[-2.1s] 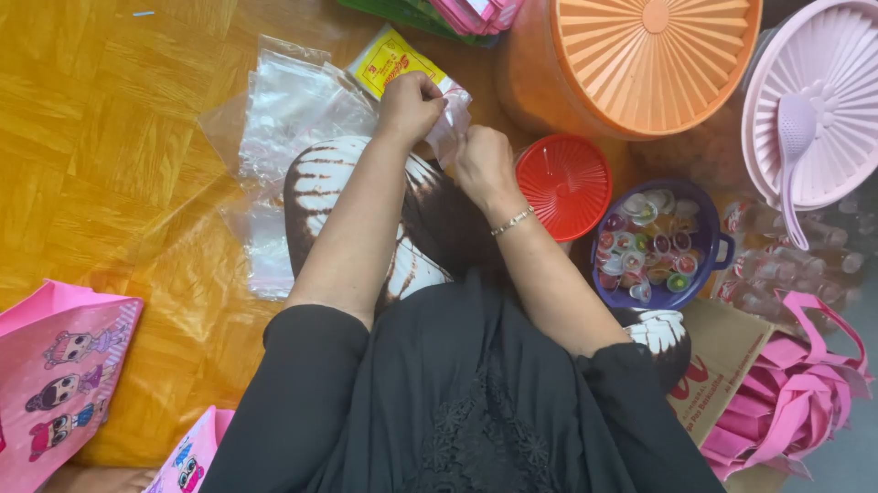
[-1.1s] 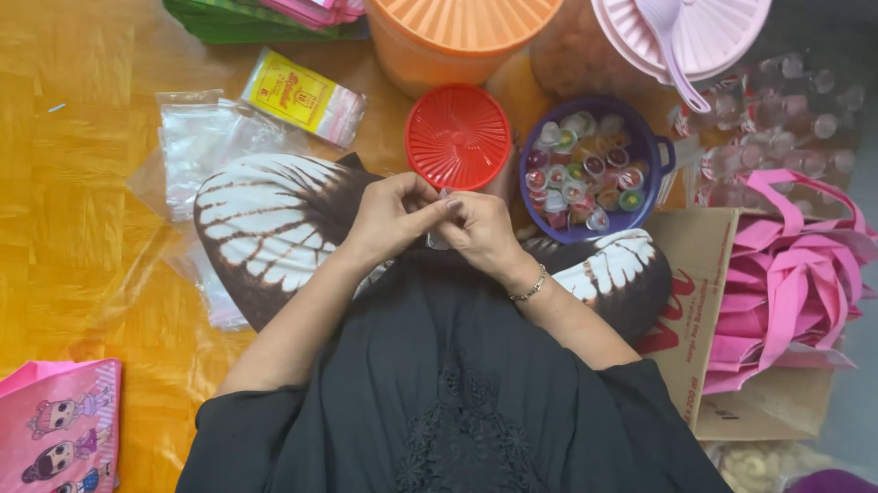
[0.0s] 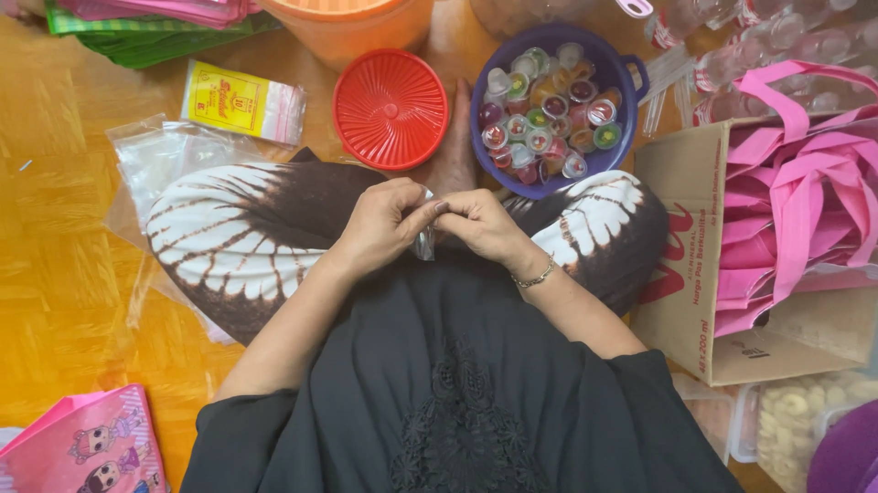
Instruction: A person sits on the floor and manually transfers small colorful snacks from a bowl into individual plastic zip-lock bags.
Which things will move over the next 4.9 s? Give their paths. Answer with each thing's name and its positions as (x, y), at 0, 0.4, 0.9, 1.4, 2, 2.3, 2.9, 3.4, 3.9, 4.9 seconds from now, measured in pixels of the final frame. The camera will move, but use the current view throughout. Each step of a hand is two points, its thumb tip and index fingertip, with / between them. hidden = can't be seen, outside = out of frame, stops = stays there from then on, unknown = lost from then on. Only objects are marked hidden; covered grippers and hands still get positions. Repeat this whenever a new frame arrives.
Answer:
small clear zip-lock bag: (425, 230) (439, 204) (431, 224) (454, 199) (451, 200) (423, 169) (416, 169) (431, 196) (424, 223) (430, 229)
green jelly cup: (516, 85) (516, 85) (516, 85) (516, 85) (516, 85) (516, 85) (552, 104) (455, 198) (432, 213) (416, 216)
left hand: (441, 206)/(426, 220) (430, 203)/(414, 222) (421, 214)/(420, 200) (447, 233)/(443, 149) (454, 219)/(433, 186) (422, 192)/(415, 152) (422, 188)/(403, 144) (448, 213)/(425, 173) (450, 248)/(428, 208) (434, 240)/(423, 186)
right hand: (431, 218)/(421, 225) (452, 200)/(453, 210) (436, 207)/(420, 201) (449, 192)/(445, 190) (457, 202)/(454, 183) (533, 108)/(538, 92) (567, 99)/(573, 104) (464, 191)/(471, 188) (430, 218)/(445, 218) (433, 225)/(437, 210)

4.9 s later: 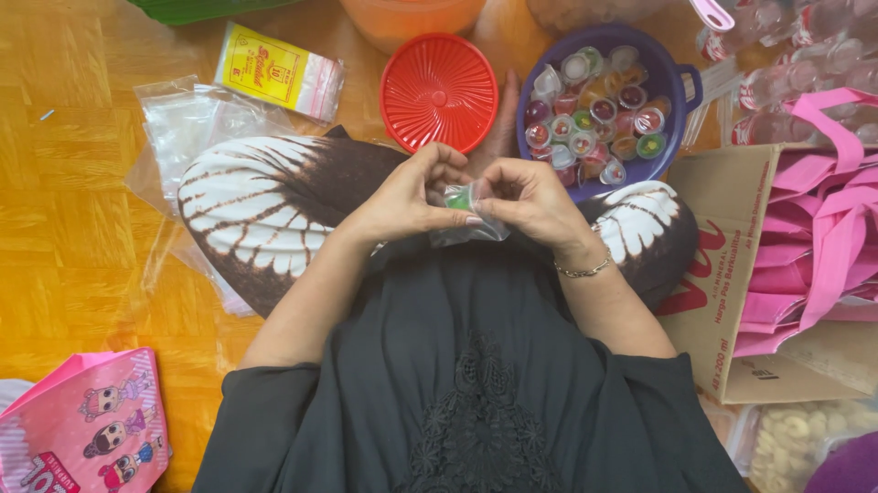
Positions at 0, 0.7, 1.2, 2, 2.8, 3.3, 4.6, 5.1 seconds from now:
small clear zip-lock bag: (469, 215) (491, 217) (498, 201) (497, 180) (499, 181) (503, 184) (484, 198) (477, 195)
green jelly cup: (458, 200) (472, 230) (474, 218) (484, 190) (476, 185) (484, 182) (477, 208) (462, 212)
left hand: (474, 226)/(466, 170) (468, 234)/(481, 211) (481, 205)/(484, 185) (478, 183)/(463, 147) (478, 196)/(481, 152) (477, 184)/(471, 142) (479, 205)/(481, 157) (482, 198)/(481, 156)
right hand: (472, 211)/(478, 196) (490, 216)/(491, 189) (500, 190)/(503, 174) (507, 189)/(506, 185) (504, 181)/(500, 179) (485, 202)/(495, 175) (481, 216)/(483, 196) (469, 211)/(478, 196)

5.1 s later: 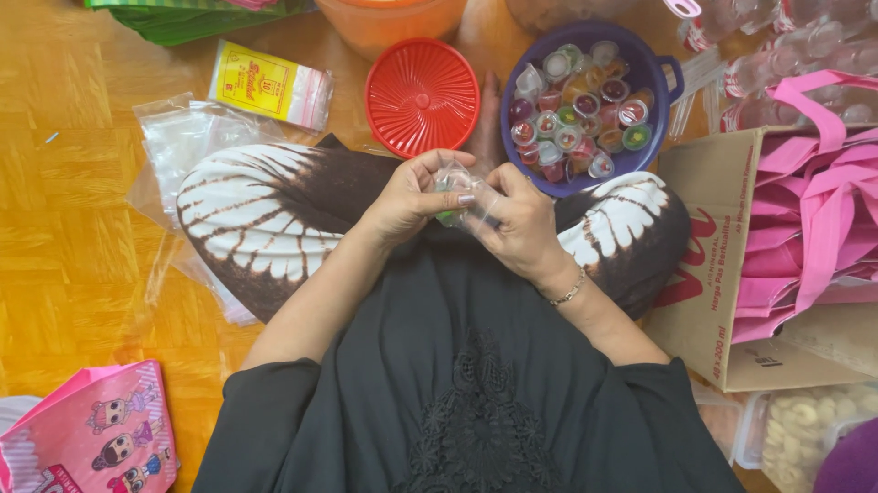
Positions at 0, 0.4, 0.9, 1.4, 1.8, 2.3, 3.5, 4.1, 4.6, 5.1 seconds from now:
small clear zip-lock bag: (465, 197) (469, 209) (470, 198) (477, 193) (480, 189) (484, 186) (488, 200) (469, 198) (476, 193) (483, 202)
whitish translucent jelly cup: (567, 137) (567, 137) (567, 137) (567, 137) (586, 144) (588, 141) (532, 199) (517, 206) (528, 205) (516, 194)
left hand: (470, 200)/(468, 159) (465, 197)/(462, 163) (444, 162)/(449, 158) (450, 166)/(459, 162) (453, 164)/(460, 161) (455, 164)/(460, 158) (474, 193)/(470, 174) (465, 190)/(464, 186) (470, 190)/(478, 189) (462, 193)/(487, 199)
right hand: (456, 213)/(465, 198) (490, 212)/(486, 228) (595, 150)/(591, 147) (555, 154)/(585, 129) (575, 146)/(596, 144) (571, 152)/(593, 135) (546, 205)/(535, 185) (536, 207)/(519, 193) (542, 208)/(529, 187) (528, 199)/(515, 177)

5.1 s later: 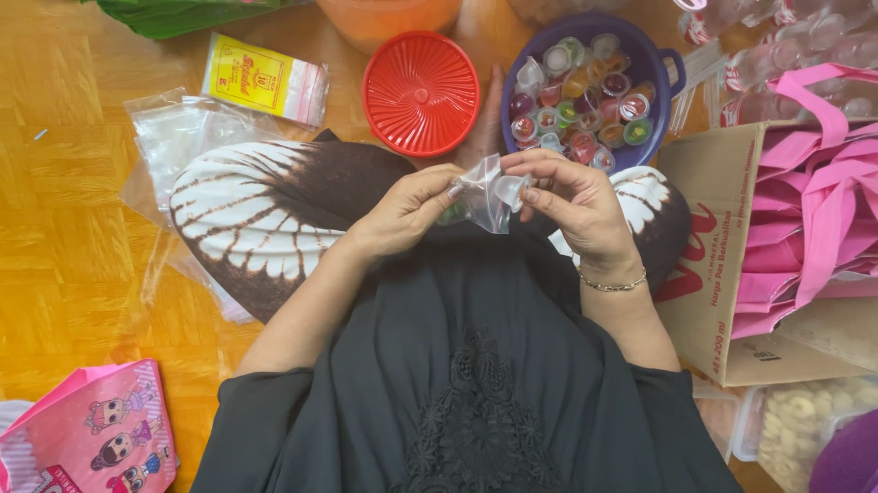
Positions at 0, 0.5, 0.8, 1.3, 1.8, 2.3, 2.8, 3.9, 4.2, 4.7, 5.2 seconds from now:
small clear zip-lock bag: (479, 196) (479, 213) (479, 220) (484, 208) (483, 213) (479, 215) (480, 218) (490, 224) (494, 212) (489, 191) (472, 180)
green jelly cup: (449, 214) (447, 210) (451, 212) (453, 224) (456, 236) (452, 236) (455, 245) (450, 244) (453, 228) (448, 213) (437, 208)
whitish translucent jelly cup: (510, 190) (494, 209) (482, 211) (475, 201) (474, 206) (467, 200) (464, 210) (461, 213) (463, 198) (457, 181) (444, 173)
left hand: (456, 187)/(482, 193) (478, 229)/(485, 201) (486, 238)/(490, 204) (496, 222)/(477, 157) (476, 221)/(476, 178) (478, 218)/(484, 180) (486, 241)/(490, 166) (466, 235)/(486, 198) (464, 216)/(482, 185) (456, 198)/(467, 163) (440, 197)/(456, 146)
right hand: (525, 192)/(512, 169) (505, 208)/(498, 191) (496, 217)/(502, 162) (478, 199)/(492, 187) (475, 204)/(486, 181) (476, 210)/(487, 188) (476, 209)/(484, 198) (508, 203)/(507, 193) (521, 192)/(527, 176) (523, 194)/(527, 189) (583, 165)/(598, 150)

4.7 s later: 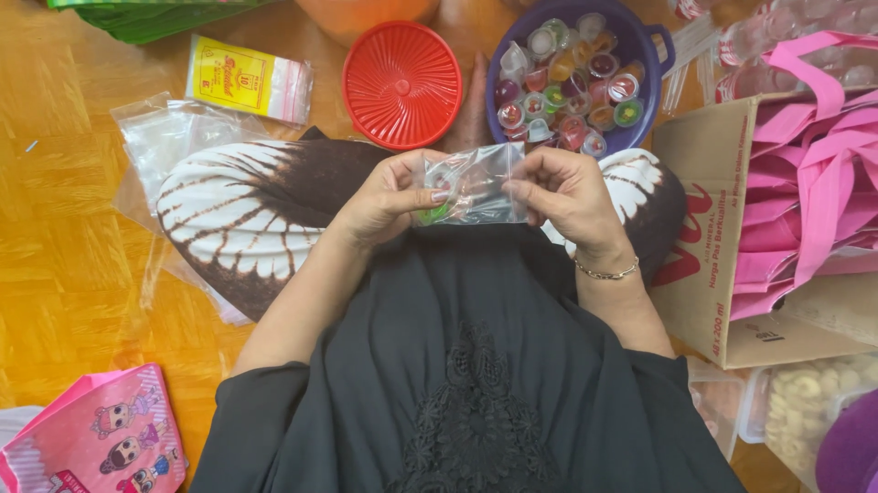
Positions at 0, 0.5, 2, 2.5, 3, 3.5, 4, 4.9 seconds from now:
small clear zip-lock bag: (473, 186) (454, 176) (452, 194) (446, 190) (447, 194) (445, 204) (445, 209) (445, 219)
green jelly cup: (434, 211) (421, 206) (417, 224) (422, 220) (418, 223) (414, 226) (417, 234) hidden
whitish translucent jelly cup: (442, 178) (426, 170) (423, 189) (419, 187) (424, 186) (416, 190) (419, 196) (428, 204)
red jelly cup: (572, 131) (570, 133) (512, 208) (517, 197) (513, 205) (544, 176) (496, 211) (474, 210)
left hand: (441, 195)/(451, 160) (423, 195)/(437, 143) (435, 207)/(449, 167) (456, 198)/(441, 174) (459, 198)/(450, 162) (443, 206)/(445, 182) (446, 223)/(447, 183) (463, 224)/(462, 199)
right hand: (508, 188)/(511, 183) (572, 156)/(586, 140) (521, 205)/(503, 189) (474, 209)/(481, 176) (476, 218)/(487, 214) (560, 175)/(530, 142) (488, 231)/(502, 191) (475, 222)/(473, 195)

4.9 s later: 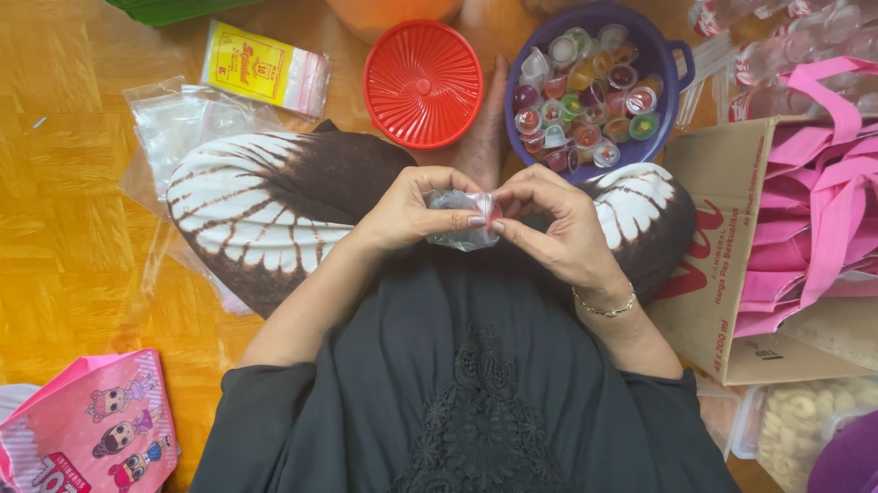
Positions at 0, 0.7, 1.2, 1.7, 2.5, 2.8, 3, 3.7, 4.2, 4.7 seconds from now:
small clear zip-lock bag: (462, 219) (475, 196) (488, 189) (508, 195) (486, 223) (489, 213) (499, 213) (491, 217) (492, 211) (496, 209)
green jelly cup: hidden (445, 230) (467, 219) (478, 223) (452, 243) (455, 241) (458, 239) (452, 240) (458, 222) (456, 239)
whitish translucent jelly cup: (446, 203) (451, 186) (462, 193) (485, 183) (453, 201) (456, 192) stops
red jelly cup: (494, 212) (501, 191) (512, 181) (526, 185) (485, 215) (482, 210) (494, 202) (479, 207) (483, 202) (490, 194)
left hand: (481, 225)/(480, 200) (460, 214)/(474, 156) (486, 235)/(486, 143) (472, 185)/(493, 158) (495, 233)/(498, 191) (498, 236)/(501, 163) (485, 227)/(498, 177) (494, 230)/(500, 171) (496, 256)/(496, 156) (482, 229)/(492, 171)
right hand: (493, 225)/(493, 197) (515, 200)/(518, 177) (506, 196)/(513, 163) (524, 196)/(532, 172) (488, 236)/(496, 225) (486, 225)/(496, 217) (513, 207)/(522, 203) (492, 219)/(505, 220) (485, 215)/(505, 205) (501, 205)/(512, 201)

